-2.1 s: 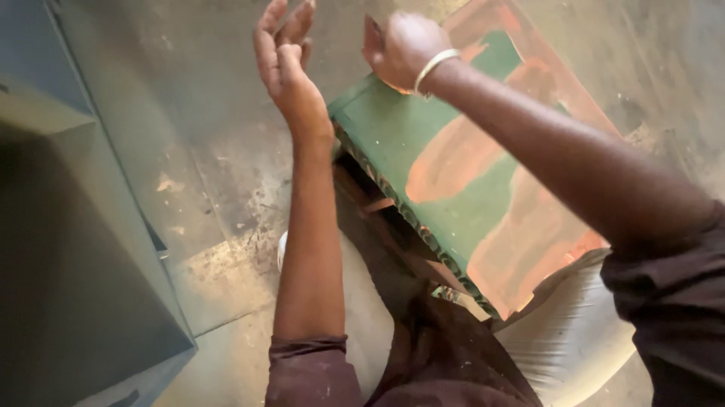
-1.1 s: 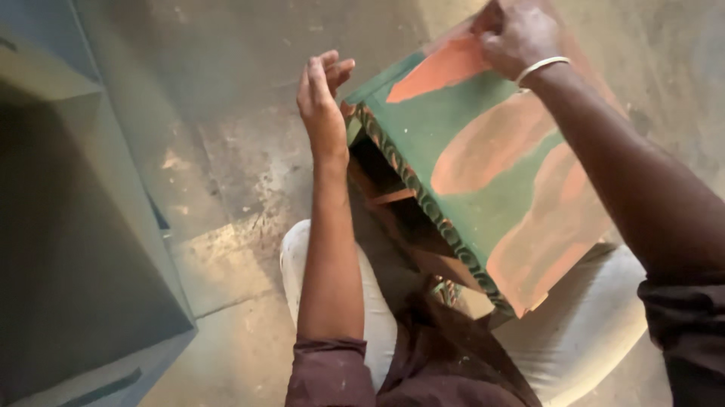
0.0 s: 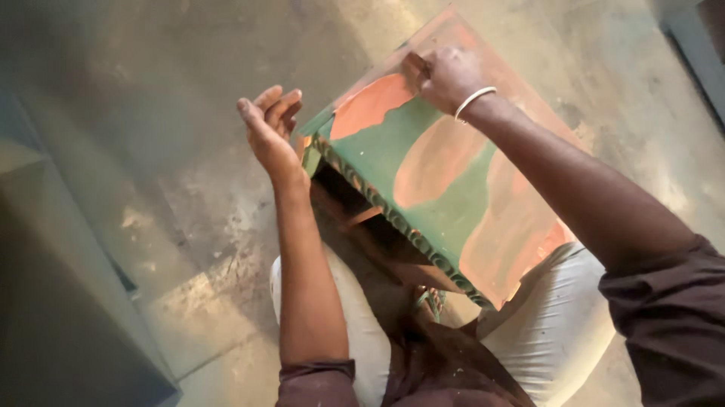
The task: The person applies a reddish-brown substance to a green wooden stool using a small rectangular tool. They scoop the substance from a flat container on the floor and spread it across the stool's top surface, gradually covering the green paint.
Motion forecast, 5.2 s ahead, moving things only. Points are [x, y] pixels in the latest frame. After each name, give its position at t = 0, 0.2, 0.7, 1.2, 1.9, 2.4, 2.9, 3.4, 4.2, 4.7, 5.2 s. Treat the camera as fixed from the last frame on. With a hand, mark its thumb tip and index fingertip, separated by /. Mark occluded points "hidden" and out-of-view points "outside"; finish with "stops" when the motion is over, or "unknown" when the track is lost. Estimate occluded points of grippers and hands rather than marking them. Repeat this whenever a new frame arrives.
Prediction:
small rectangular putty scraper: [415, 70] [368, 76] [351, 71] [370, 62] [344, 82] [373, 68] [340, 146] [379, 156] [303, 123] [340, 124] [346, 81]
left hand: [242, 104]/[278, 90] [226, 102]/[264, 82] [195, 113]/[236, 85] [204, 106]/[244, 83] [201, 108]/[241, 87] [222, 98]/[255, 87] [216, 94]/[252, 89] [231, 95]/[252, 87] [221, 101]/[248, 89] [238, 97]/[242, 84] [255, 95]/[251, 85]
right hand: [414, 72]/[423, 70] [370, 83]/[384, 83] [362, 71]/[331, 57] [370, 69]/[353, 61] [363, 82]/[334, 76] [382, 88]/[371, 82] [358, 143]/[332, 134] [400, 152]/[372, 142] [322, 131]/[313, 124] [382, 139]/[333, 145] [369, 94]/[355, 85]

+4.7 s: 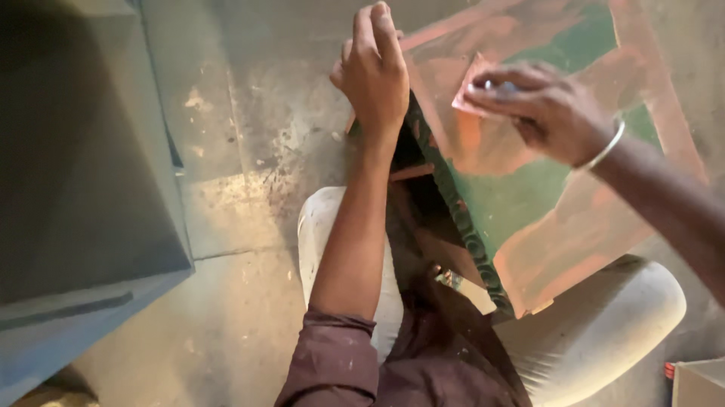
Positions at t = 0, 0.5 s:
small rectangular putty scraper: [478, 87] [495, 40]
left hand: [381, 18]/[385, 5] [396, 22]/[392, 10]
right hand: [514, 120]/[462, 108] [514, 64]/[502, 48]

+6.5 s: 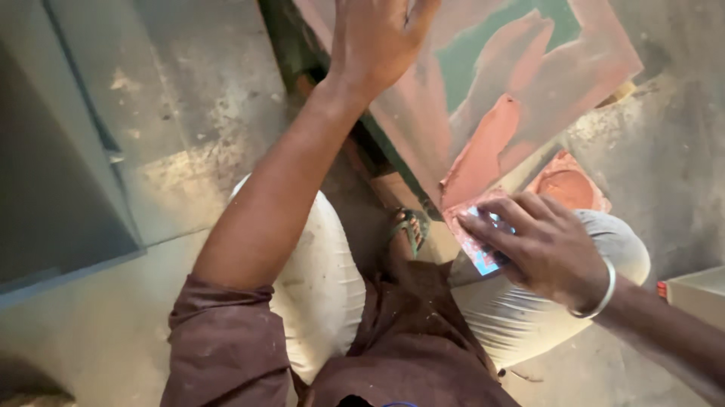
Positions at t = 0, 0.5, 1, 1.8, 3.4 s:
small rectangular putty scraper: [480, 235] [478, 168] [717, 192] [527, 226] [684, 133]
right hand: [499, 235]/[464, 199] [497, 176]/[467, 161] [713, 221]/[703, 182] [532, 248]/[532, 242] [695, 176]/[709, 131]

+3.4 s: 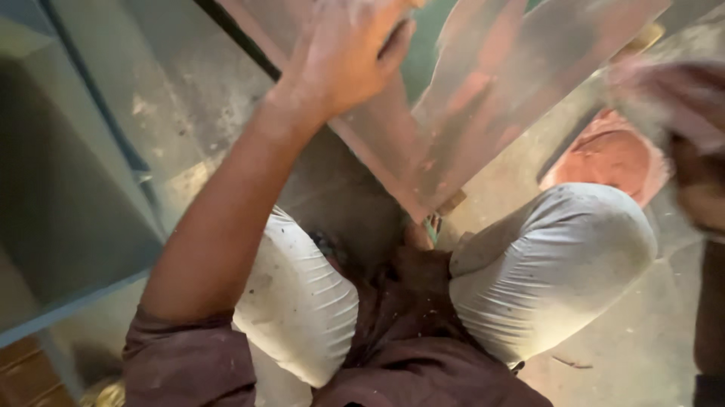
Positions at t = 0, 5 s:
small rectangular putty scraper: [663, 93] outside
left hand: [405, 27]/[408, 4] outside
right hand: [682, 139]/[690, 87] outside

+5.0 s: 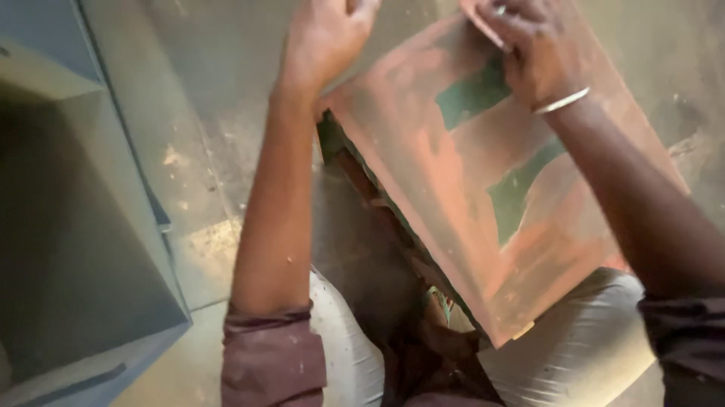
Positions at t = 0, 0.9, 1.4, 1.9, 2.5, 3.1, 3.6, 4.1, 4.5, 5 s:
small rectangular putty scraper: [485, 23] [382, 23] [425, 60] outside outside outside [343, 73] outside [498, 21] outside
right hand: [505, 46]/[467, 12] [408, 30]/[414, 24] [442, 79]/[414, 55] outside [452, 7]/outside [486, 6]/outside [369, 65]/[362, 62] outside [526, 25]/[511, 6] outside

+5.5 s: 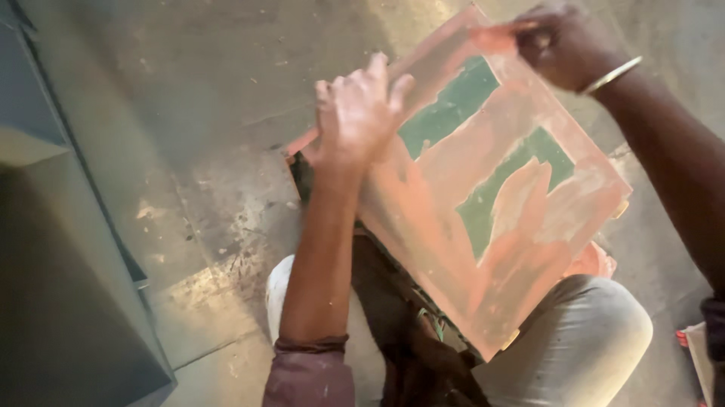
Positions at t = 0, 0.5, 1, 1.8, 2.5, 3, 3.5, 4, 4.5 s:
small rectangular putty scraper: [506, 31] [480, 36] outside [442, 18] [593, 106] [582, 109] [592, 178] [553, 225] [585, 185]
left hand: [399, 77]/[375, 62] [432, 55]/[407, 30] [409, 51]/[402, 47] [402, 43]/[398, 43] [446, 60]/[433, 37] [469, 150]/[477, 129] [480, 143]/[495, 124] [523, 139]/[504, 126] [521, 139]/[510, 128]
right hand: [513, 48]/[486, 34] [511, 58]/[490, 36] outside [471, 25]/[445, 7] [609, 123]/[590, 104] [604, 124]/[579, 110] [612, 180]/[587, 170] [568, 237]/[557, 216] [597, 201]/[574, 185]

